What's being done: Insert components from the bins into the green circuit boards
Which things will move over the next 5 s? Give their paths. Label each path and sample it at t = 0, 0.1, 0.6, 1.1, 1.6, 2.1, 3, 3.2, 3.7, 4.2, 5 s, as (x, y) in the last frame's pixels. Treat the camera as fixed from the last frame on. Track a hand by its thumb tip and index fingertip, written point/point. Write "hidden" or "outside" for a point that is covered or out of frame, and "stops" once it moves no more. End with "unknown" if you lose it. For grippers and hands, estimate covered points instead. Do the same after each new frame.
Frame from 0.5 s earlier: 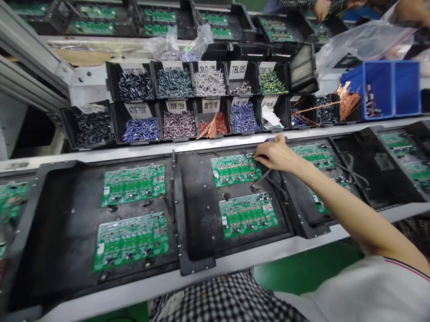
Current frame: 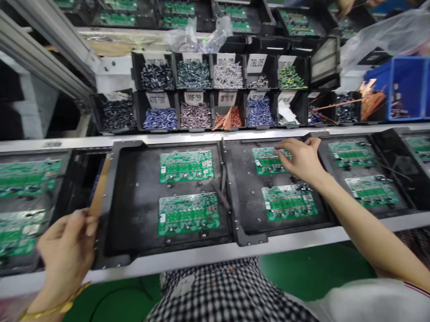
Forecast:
handful of dark green capacitors: hidden hidden hidden hidden hidden hidden (192, 90) (184, 88) (188, 198) (194, 194) (202, 188)
left hand: (111, 214)/(103, 228) (122, 204)/(111, 213) (184, 184)/(181, 195) (173, 166)/(178, 166) (182, 166)/(185, 171) (194, 172)/(199, 157) (188, 83)/(197, 87) (183, 78)/(191, 74) (193, 193)/(189, 204) (175, 171)/(176, 177) (203, 180)/(207, 186)
right hand: (276, 152)/(273, 151) (248, 161)/(246, 163) (182, 185)/(184, 188) (210, 157)/(211, 160) (209, 156)/(211, 159) (194, 171)/(196, 175) (214, 200)/(214, 205) (213, 199)/(213, 204) (201, 195)/(202, 198) (205, 199)/(203, 201) (220, 195)/(219, 199)

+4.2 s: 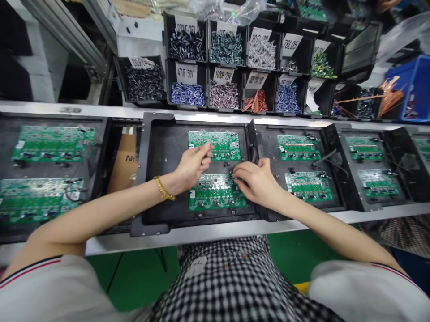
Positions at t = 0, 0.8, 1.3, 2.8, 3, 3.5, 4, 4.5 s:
handful of dark green capacitors: (233, 169) (241, 164) (238, 173) (235, 168) (235, 170) (233, 156) (226, 155) (226, 146)
left hand: (213, 146)/(215, 152) (242, 157)/(248, 162) (237, 171)/(245, 173) (238, 166)/(240, 171) (238, 163)/(239, 173) (234, 151)/(237, 158) (232, 144)/(238, 148) (232, 135)/(232, 139)
right hand: (240, 176)/(236, 179) (250, 175)/(248, 179) (250, 171)/(246, 172) (248, 177)/(245, 178) (249, 178)/(244, 178) (241, 151)/(239, 156) (247, 131)/(240, 134) (240, 133)/(239, 136)

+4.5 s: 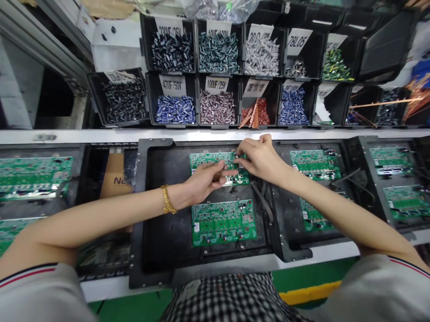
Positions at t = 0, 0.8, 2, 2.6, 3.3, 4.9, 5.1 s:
left hand: (226, 160)/(225, 169) (287, 95)/(286, 100) (287, 84)/(296, 97) (243, 169)/(236, 183) (231, 167)/(237, 168) (166, 9)/(206, 48) (164, 6)/(192, 13)
right hand: (236, 156)/(236, 158) (236, 152)/(235, 154) (237, 155)/(233, 153) (244, 173)/(239, 175) (244, 150)/(243, 153) (250, 199)/(248, 203) (249, 199)/(246, 202)

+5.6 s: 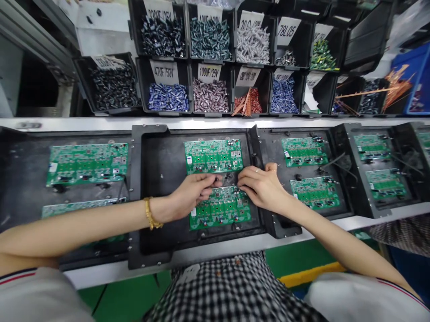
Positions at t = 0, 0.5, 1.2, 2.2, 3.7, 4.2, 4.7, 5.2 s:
handful of black capacitors: (217, 180) (228, 198) hidden (260, 184) (247, 178) (239, 192) (238, 183) (242, 170)
left hand: (217, 178)/(222, 183) (233, 192)/(228, 207) (220, 165)/(228, 178) (259, 173)/(269, 185) (242, 176)/(252, 176) (241, 180)/(252, 189) (242, 176)/(252, 174) (246, 165)/(248, 172)
right hand: (242, 184)/(240, 188) (230, 199)/(232, 196) (248, 193)/(246, 193) (272, 189)/(269, 189) (251, 210)/(250, 210) (250, 212)/(250, 211) (248, 161)/(245, 163) (241, 160)/(240, 161)

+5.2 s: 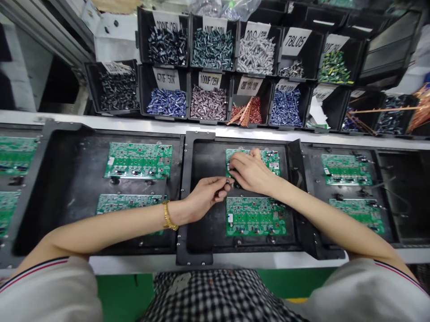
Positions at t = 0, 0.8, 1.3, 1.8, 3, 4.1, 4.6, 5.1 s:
left hand: (232, 178)/(233, 185) (205, 42)/(205, 28) (239, 25)/(225, 40) outside/(213, 20) (271, 172)/(284, 172) (282, 155)/(284, 164) (254, 113)/(251, 110) unknown
right hand: (231, 170)/(231, 171) (283, 159)/(280, 159) (281, 157)/(279, 157) (288, 184)/(281, 164) (295, 155)/(289, 158) (295, 173)/(289, 176) (303, 200)/(296, 205) (295, 203)/(291, 208)

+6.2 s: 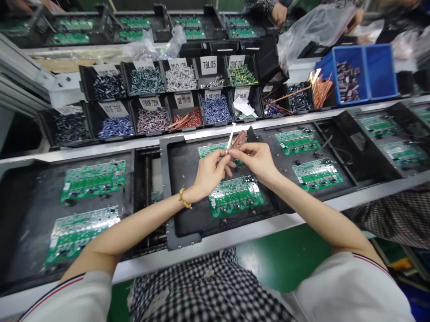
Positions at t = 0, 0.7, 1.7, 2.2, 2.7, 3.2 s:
bunch of copper strips: (233, 145) (212, 146) (193, 129) (202, 133) (192, 130) (197, 135)
left hand: (230, 156)/(231, 161) (217, 143)/(215, 154) (185, 139)/(190, 135) (195, 144)/(196, 141) (184, 136)/(187, 143) (192, 144)/(192, 148)
right hand: (229, 152)/(228, 155) (224, 152)/(216, 153) (227, 151)/(215, 154) (211, 143)/(207, 145) (234, 154)/(220, 160) (235, 155)/(220, 160)

